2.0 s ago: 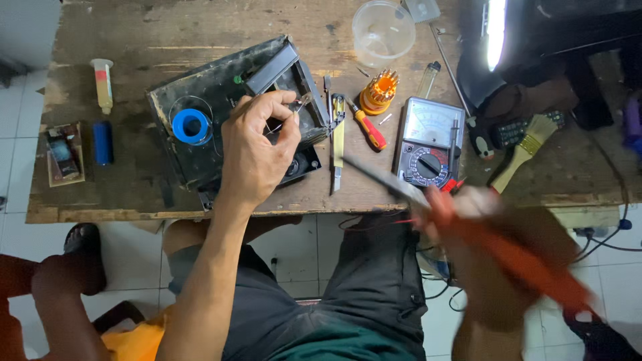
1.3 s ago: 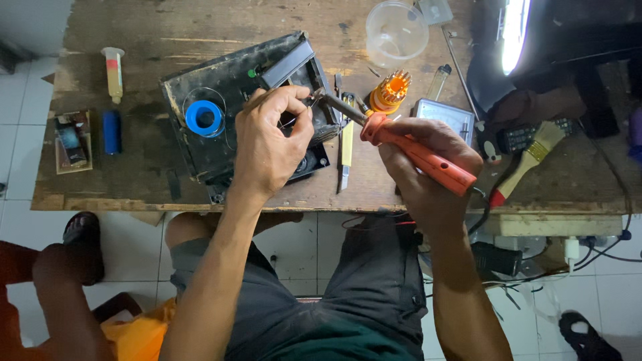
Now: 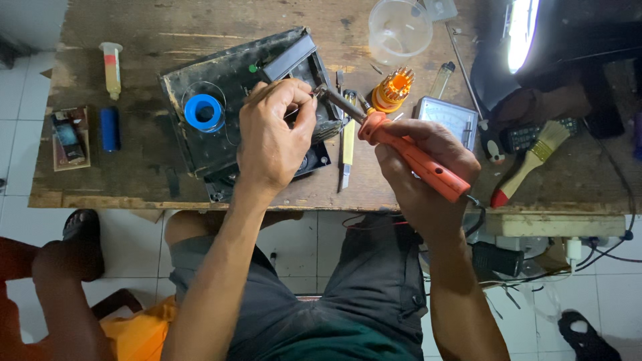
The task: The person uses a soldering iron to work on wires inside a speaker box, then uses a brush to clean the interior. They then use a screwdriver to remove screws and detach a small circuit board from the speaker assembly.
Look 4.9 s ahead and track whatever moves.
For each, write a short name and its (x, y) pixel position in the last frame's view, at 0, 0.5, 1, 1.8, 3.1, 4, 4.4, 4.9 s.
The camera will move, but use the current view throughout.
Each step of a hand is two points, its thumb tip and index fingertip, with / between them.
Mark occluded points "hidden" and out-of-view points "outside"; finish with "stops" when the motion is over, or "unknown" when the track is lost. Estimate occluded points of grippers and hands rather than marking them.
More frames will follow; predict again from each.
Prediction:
thin solder wire: (304, 102) (303, 95) (306, 89) stops
left hand: (309, 104)/(307, 118) (300, 103)/(303, 93) (306, 95)/(299, 97) (304, 99)/(298, 105) stops
right hand: (382, 147)/(384, 136) (384, 147)/(387, 137) (385, 145)/(388, 134) (384, 157)/(390, 142) (385, 152)/(392, 139) (386, 149)/(394, 134) (389, 145)/(399, 130) (390, 151)/(397, 136)

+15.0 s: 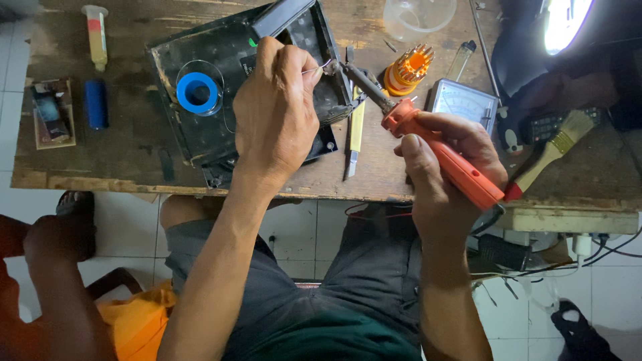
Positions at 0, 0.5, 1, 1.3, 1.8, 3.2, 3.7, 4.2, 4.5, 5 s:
orange-handled soldering iron: (420, 134) (422, 135) (435, 141) (454, 159) (545, 193) outside outside hidden hidden hidden
black wooden speaker box: (242, 84) (242, 84) (242, 84) (242, 84) (242, 84) (262, 79) (254, 82) (249, 78) (252, 77) (260, 65)
blue solder spool: (197, 92) (197, 92) (197, 92) (197, 92) (197, 92) (197, 92) (197, 92) (197, 92) (197, 92) (202, 54)
thin solder wire: (317, 68) (317, 67) (318, 67) (315, 59) (208, 51) (217, 120) (217, 120) (217, 120) (217, 120) hidden
left hand: (315, 77)/(308, 81) (314, 75)/(307, 80) (315, 75)/(308, 80) (307, 71)/(307, 74) (208, 61)/(211, 62) (259, 145)/(204, 91) (248, 144)/(188, 90) (234, 159)/(175, 115) (234, 156)/(160, 111) (225, 117)/(199, 111)
right hand: (410, 140)/(423, 124) (413, 141)/(425, 125) (430, 148)/(439, 131) (454, 172)/(461, 155) (546, 201)/(554, 189) outside outside outside (489, 180)/(489, 164) (331, 145)/(346, 122)

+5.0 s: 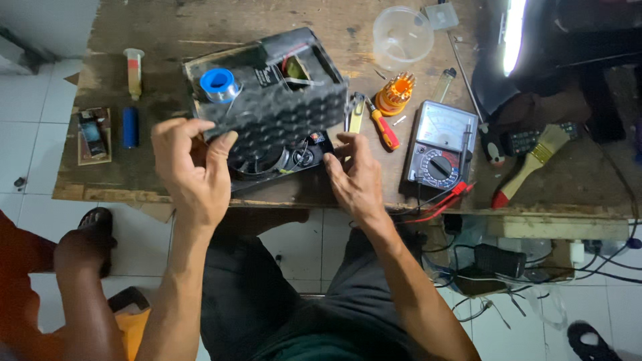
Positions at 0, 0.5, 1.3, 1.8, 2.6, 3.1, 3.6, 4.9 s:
black wooden speaker box: (266, 92) (246, 58) (242, 64) stops
black speaker front panel with circuit board: (276, 162) (274, 150) (282, 153) (274, 155) (266, 157) stops
paintbrush with red-tipped handle: (532, 163) (532, 163) (532, 163) (532, 163) (532, 163) (546, 153) (484, 193) (328, 151)
left hand: (236, 134)/(214, 129) (167, 48)/(160, 69) (260, 131)/(228, 105) (325, 158)/(320, 128) (319, 170)/(312, 133) (317, 164)/(304, 127) (318, 168)/(304, 134) (315, 167)/(305, 137)
right hand: (328, 160)/(341, 139) (340, 164)/(338, 151) (345, 165)/(344, 154) (343, 164)/(340, 151) (366, 173)/(364, 158) (516, 177)/(536, 168) (490, 223)/(494, 190) (320, 163)/(323, 163)

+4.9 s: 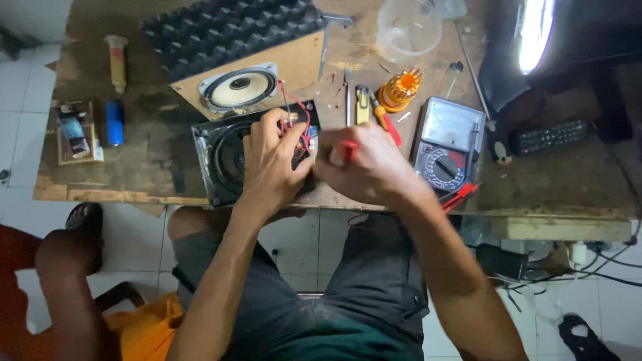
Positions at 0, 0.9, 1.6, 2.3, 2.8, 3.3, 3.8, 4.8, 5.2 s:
paintbrush with red-tipped handle: (336, 150) (342, 145) (352, 139) (530, 193) (549, 160) stops
long screwdriver with black and white handle: (480, 99) (480, 99) (480, 99) (480, 99) (480, 99) (496, 96) (593, 180) (349, 110) (333, 103)
left hand: (317, 162)/(308, 130) (317, 165)/(307, 129) (315, 167)/(302, 121) (321, 163)/(313, 131) (321, 155)/(308, 131) (322, 164)/(310, 130) (312, 157)/(318, 130) (326, 153)/(330, 144) (325, 150)/(332, 149)
right hand: (324, 160)/(327, 160) (330, 162)/(330, 159) (335, 146)/(331, 138) (517, 202)/(535, 192) (547, 189)/(553, 166) (508, 157)/(522, 147) outside (369, 44)/(347, 79) (330, 33)/(332, 50)

